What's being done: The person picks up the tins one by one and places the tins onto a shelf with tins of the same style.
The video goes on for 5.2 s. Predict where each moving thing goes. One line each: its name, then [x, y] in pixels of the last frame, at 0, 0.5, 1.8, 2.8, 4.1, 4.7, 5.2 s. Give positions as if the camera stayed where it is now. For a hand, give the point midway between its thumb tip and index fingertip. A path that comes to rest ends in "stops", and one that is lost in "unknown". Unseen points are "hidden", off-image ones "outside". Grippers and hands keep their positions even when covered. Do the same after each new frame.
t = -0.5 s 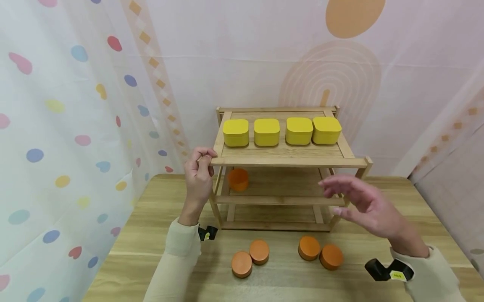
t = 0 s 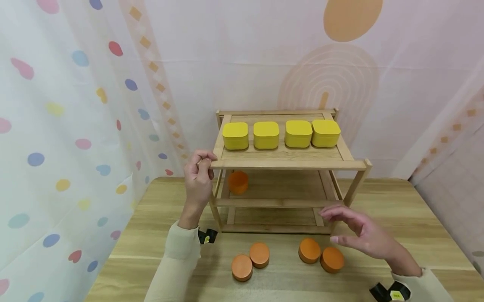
orange round tin: [332, 259] [332, 259] [331, 260] [332, 260] [335, 255] [329, 250] [319, 237]
right hand: [315, 227] [318, 240] [319, 254] [319, 255] [322, 249] [321, 256] [311, 246]

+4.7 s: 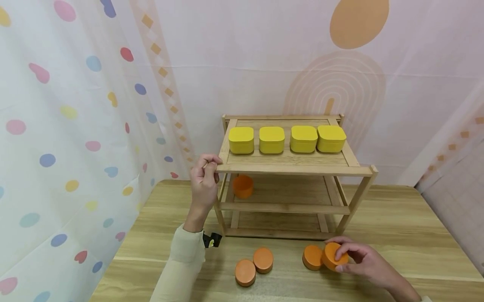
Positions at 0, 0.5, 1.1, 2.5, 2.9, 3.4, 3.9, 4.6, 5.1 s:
orange round tin: [334, 256] [324, 242] [296, 217] [264, 188] stops
right hand: [326, 261] [316, 251] [287, 228] [250, 195] [249, 195] [250, 194] [252, 193] [277, 219] [303, 246]

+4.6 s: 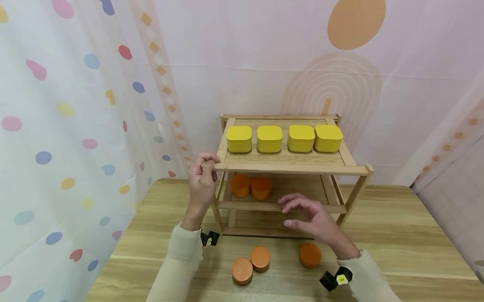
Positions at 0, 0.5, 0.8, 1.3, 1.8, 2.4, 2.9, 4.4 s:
right hand: [274, 217] [300, 244] [305, 253] [302, 258] stops

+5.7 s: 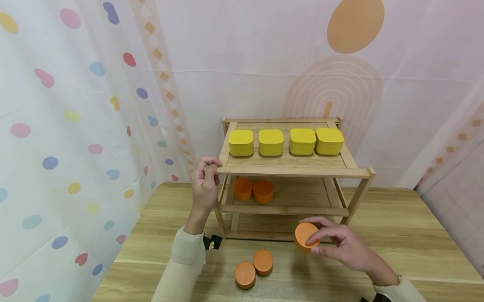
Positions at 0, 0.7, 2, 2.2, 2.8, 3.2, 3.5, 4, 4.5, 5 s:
orange round tin: [307, 236] [295, 219] [285, 194] stops
right hand: [299, 245] [287, 228] [275, 200] [274, 199] [275, 198] stops

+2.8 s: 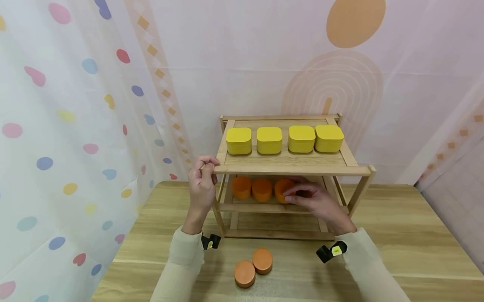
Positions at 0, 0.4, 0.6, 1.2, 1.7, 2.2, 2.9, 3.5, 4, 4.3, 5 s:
right hand: [274, 197] [274, 196] [273, 197] [272, 196] [273, 195] [273, 194] [280, 195] [274, 221] [265, 241] [262, 246] [254, 259]

